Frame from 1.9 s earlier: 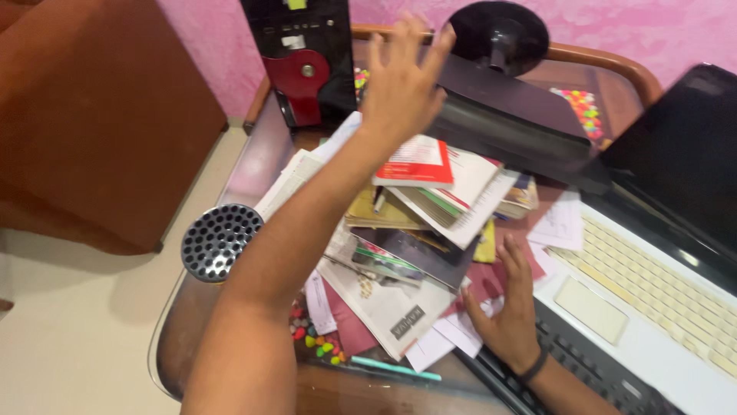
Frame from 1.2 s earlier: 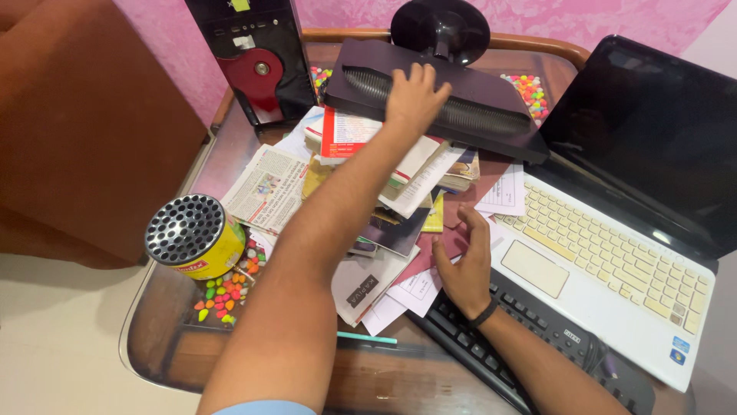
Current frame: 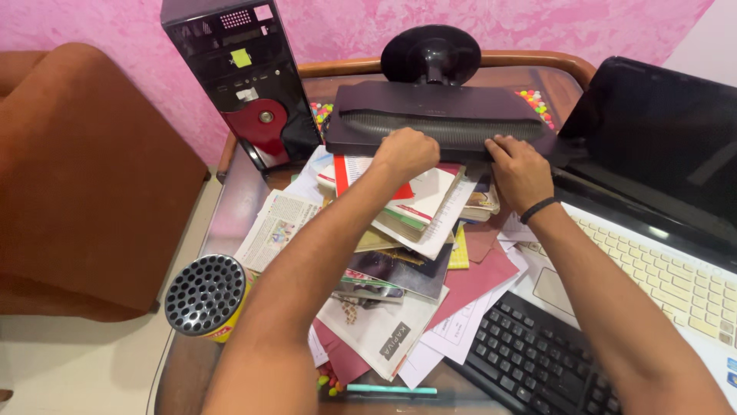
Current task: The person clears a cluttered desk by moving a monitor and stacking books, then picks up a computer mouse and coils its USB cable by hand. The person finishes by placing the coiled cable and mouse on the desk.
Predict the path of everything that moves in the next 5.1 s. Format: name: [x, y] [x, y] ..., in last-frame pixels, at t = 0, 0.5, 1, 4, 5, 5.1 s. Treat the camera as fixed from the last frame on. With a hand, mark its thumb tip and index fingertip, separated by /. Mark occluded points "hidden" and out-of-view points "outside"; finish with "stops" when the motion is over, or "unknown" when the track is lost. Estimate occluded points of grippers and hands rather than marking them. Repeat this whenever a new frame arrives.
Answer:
black computer monitor: [440, 115] [427, 86] [453, 58] [407, 4] [425, 22] [428, 26]
left hand: [417, 153]/[414, 149] [391, 112]/[394, 96] [405, 75]/[414, 54] outside [355, 62]/[314, 37] [357, 61]/[319, 40]
right hand: [497, 161]/[488, 141] [472, 107]/[465, 89] [511, 58]/[500, 48] [471, 169]/[501, 127] [481, 167]/[503, 133] [482, 167]/[502, 134]

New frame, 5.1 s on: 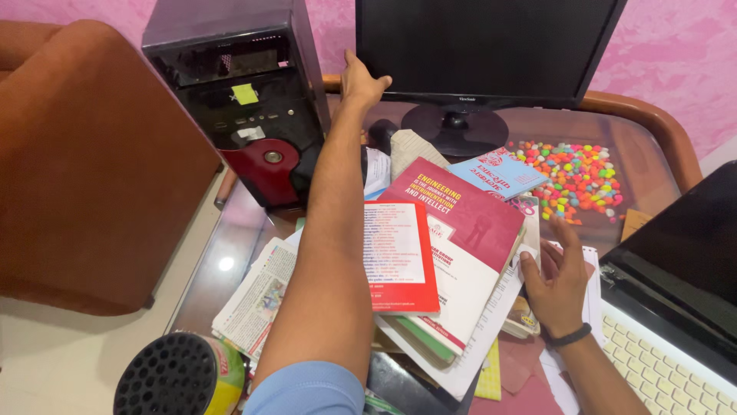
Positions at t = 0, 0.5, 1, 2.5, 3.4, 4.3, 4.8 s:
black computer monitor: [481, 51] [483, 42] [481, 48] [479, 64] [485, 77] stops
small red booklet: [394, 256] [394, 256] [394, 256] [394, 256] [394, 256] [349, 236] [265, 228]
maroon and white engineering booklet: [457, 240] [457, 240] [457, 240] [457, 240] [457, 240] [423, 275] [339, 268]
thick book with green stripe: [428, 338] [428, 338] [428, 338] [428, 338] [428, 338] [409, 348] [396, 281]
small light blue booklet: [500, 175] [500, 175] [500, 175] [500, 175] [510, 176] [543, 273] [506, 278]
torn beige handwritten paper: [415, 150] [415, 150] [415, 150] [415, 150] [415, 150] [433, 174] [450, 180]
left hand: [388, 81]/[346, 49] [377, 73]/[353, 38] [395, 89]/[368, 59] [365, 74]/[359, 59] [495, 159]/[492, 146] [524, 289]/[506, 266] [452, 189]/[431, 150]
right hand: [524, 256]/[559, 219] [523, 254]/[555, 216] [518, 250]/[553, 213] [538, 253]/[589, 210] [540, 252]/[585, 211] [571, 263]/[607, 221] [568, 260]/[602, 226]

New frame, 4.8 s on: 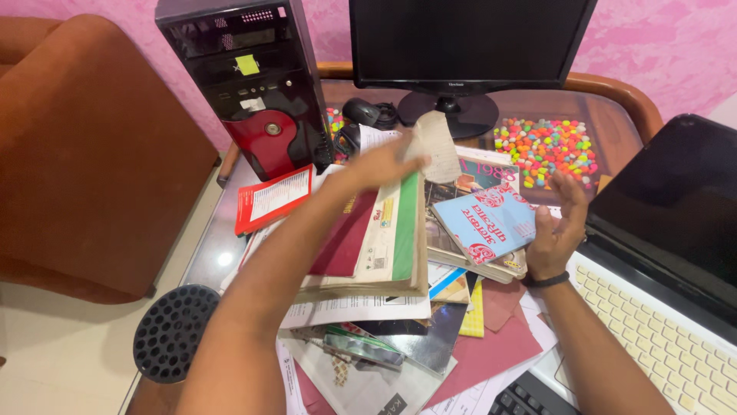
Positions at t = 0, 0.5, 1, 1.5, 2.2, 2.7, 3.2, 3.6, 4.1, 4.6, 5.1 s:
black wired mouse with coiled cable: [349, 137] [349, 137] [349, 137] [353, 146] [359, 157] [365, 151] [374, 142] [481, 262] [485, 267] [505, 287] outside
maroon and white engineering booklet: [340, 236] [329, 250] [317, 254] [336, 259] stops
thick book with green stripe: [391, 236] [391, 286] [373, 325] [383, 317] stops
small light blue booklet: [487, 222] [506, 229] [522, 219] [540, 212] [545, 211] [545, 213] [549, 212] [541, 224] stops
torn beige handwritten paper: [435, 148] [447, 191] [462, 228] [449, 229] stops
left hand: [437, 157]/[418, 127] [442, 216]/[433, 203] [463, 265]/[461, 227] [383, 129]/[371, 110] [371, 139]/[371, 134] [375, 167]/[371, 147] [407, 165]/[416, 146] [479, 312]/[481, 286] [283, 78]/[254, 40] [396, 178]/[373, 139] outside/[531, 378]
right hand: [541, 208]/[567, 177] [534, 203]/[550, 173] [505, 212]/[523, 169] [484, 225]/[503, 170] [479, 228]/[499, 175] [474, 224]/[496, 178] [479, 222]/[494, 178] [498, 210]/[500, 179] [482, 272]/[486, 223] [485, 315]/[487, 258] [523, 406]/[538, 368]

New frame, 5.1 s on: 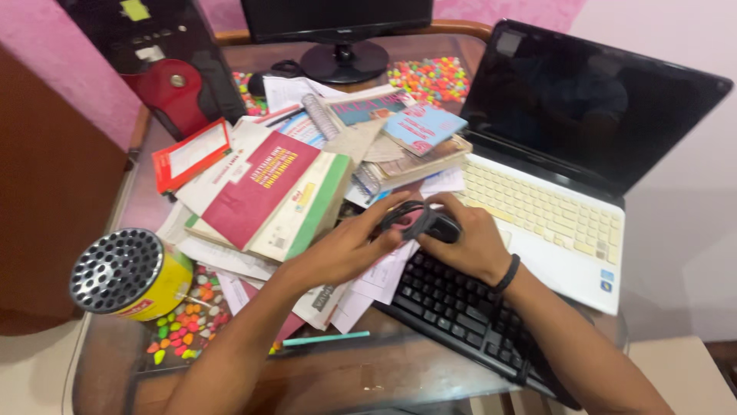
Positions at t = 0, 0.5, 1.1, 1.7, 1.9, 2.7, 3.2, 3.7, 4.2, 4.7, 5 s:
black wired mouse with coiled cable: [439, 226] [412, 277] [411, 293] [415, 298] [414, 306] [409, 311] stops
left hand: [401, 241]/[409, 195] [364, 274]/[374, 278] [363, 292]/[370, 295] [391, 257]/[390, 240] [391, 260]/[386, 246] [385, 271]/[388, 255] [381, 267]/[390, 252] [383, 260]/[393, 246] [384, 258]/[382, 245] [382, 258]/[386, 251] [384, 256]/[383, 245]
right hand: [419, 238]/[427, 211] [393, 263]/[394, 246] [401, 275]/[402, 259] [411, 247]/[406, 227] [410, 245]/[404, 234] [412, 249]/[407, 236] [413, 254]/[408, 241] [407, 254]/[407, 235] [408, 253]/[405, 235] [409, 259]/[402, 243] [417, 257]/[400, 246]

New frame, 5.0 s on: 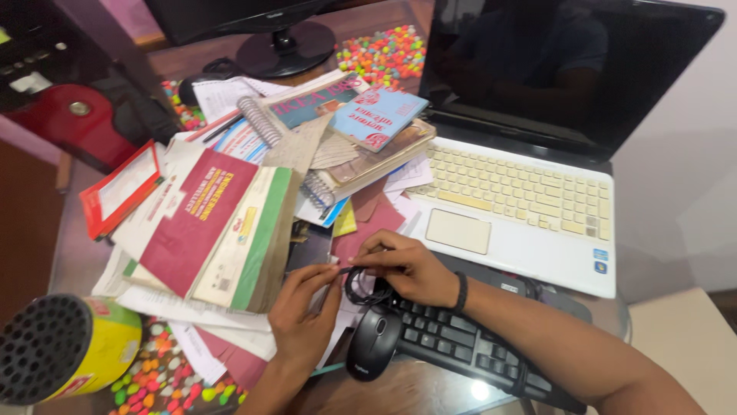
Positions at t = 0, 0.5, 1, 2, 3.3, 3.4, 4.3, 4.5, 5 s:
left hand: [338, 280]/[332, 270] [353, 293]/[349, 286] [355, 297]/[354, 286] [356, 297]/[353, 283] [361, 299]/[355, 281] [362, 298]/[356, 278] [358, 298]/[357, 279] [357, 296]/[357, 278] [351, 290]/[347, 283]
right hand: [378, 272]/[356, 264] [373, 276]/[361, 267] [379, 274]/[363, 266] [378, 287]/[362, 274] [377, 283]/[363, 271] [377, 283]/[363, 269] [376, 273]/[367, 261] [378, 276]/[363, 264] [371, 282]/[361, 269]

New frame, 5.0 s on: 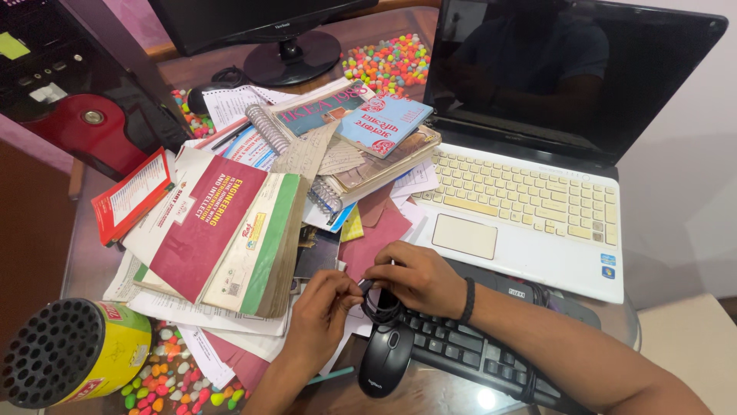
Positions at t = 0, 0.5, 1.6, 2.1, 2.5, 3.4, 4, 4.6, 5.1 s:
black wired mouse with coiled cable: [386, 357] [384, 359] [379, 357] [384, 361] [382, 361] [384, 357] [383, 367] outside [343, 347]
left hand: [357, 295]/[354, 288] [360, 297]/[353, 288] [333, 284]/[326, 280] [347, 294]/[339, 285] [341, 293]/[330, 279] [324, 295]/[312, 253] [343, 297]/[348, 261] [295, 304]/[292, 292] [315, 291]/[301, 277]
right hand: [377, 287]/[368, 274] [378, 284]/[372, 273] [375, 300]/[369, 261] [374, 311]/[359, 265] [380, 304]/[370, 258] [377, 286]/[365, 265] [369, 300]/[366, 265] [341, 379]/[343, 358] outside

